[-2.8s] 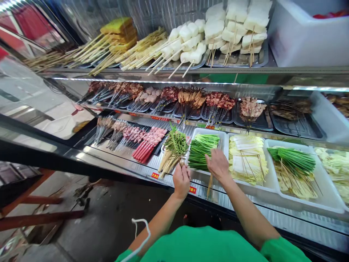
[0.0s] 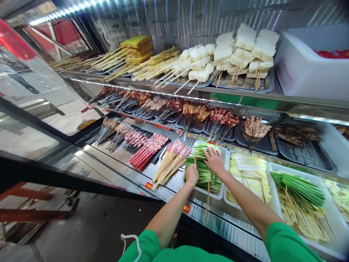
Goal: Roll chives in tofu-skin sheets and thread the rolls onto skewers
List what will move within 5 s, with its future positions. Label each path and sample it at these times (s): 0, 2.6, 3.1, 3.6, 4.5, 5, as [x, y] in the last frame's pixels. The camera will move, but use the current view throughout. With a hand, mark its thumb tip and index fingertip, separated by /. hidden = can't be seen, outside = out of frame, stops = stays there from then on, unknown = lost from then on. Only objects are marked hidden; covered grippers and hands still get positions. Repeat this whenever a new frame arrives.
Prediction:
bunch of dark green chive skewers: [299, 191] [299, 191] [306, 191] outside [211, 225] outside
left hand: [195, 164]/[199, 169] [198, 170]/[194, 157] [198, 171]/[193, 158] [205, 176]/[201, 161] [162, 218]/[156, 194] outside

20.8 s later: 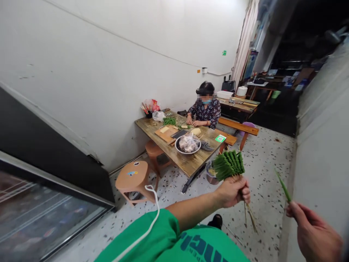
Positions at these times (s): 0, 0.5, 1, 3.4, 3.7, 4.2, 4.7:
bunch of dark green chive skewers: [229, 165] [268, 123] [278, 107] [250, 94] [250, 93] [259, 90] [256, 93]
loose green chive piece: hidden [285, 134] [291, 110] hidden hidden hidden hidden
grey wiping cloth: hidden [231, 102] [231, 102] [230, 105] [236, 104] [258, 109] [254, 105]
left hand: [248, 178]/[246, 186] [286, 122]/[286, 128] [288, 105]/[288, 109] [252, 94]/[253, 97] [253, 94]/[253, 96] [263, 91]/[262, 93] [259, 93]/[259, 96]

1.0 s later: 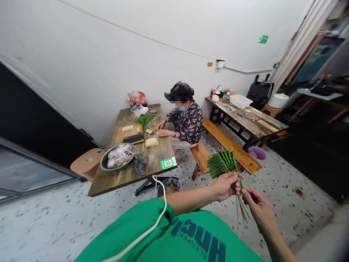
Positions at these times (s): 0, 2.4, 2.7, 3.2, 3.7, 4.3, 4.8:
bunch of dark green chive skewers: [222, 164] [252, 113] [253, 112] [268, 111] [263, 114] [264, 113] [273, 116]
grey wiping cloth: [241, 114] [235, 117] [246, 118] [274, 136] [274, 127] [262, 134] hidden
left hand: [238, 172]/[240, 178] [258, 113]/[256, 118] [259, 113]/[257, 118] [274, 113]/[272, 117] [270, 115]/[267, 120] [270, 114]/[268, 118] [279, 119]/[277, 122]
right hand: [239, 188]/[238, 192] [239, 115]/[238, 115] [249, 116]/[248, 116] [279, 128]/[279, 129] [278, 122]/[279, 121] [269, 128]/[264, 125] [276, 132]/[269, 130]

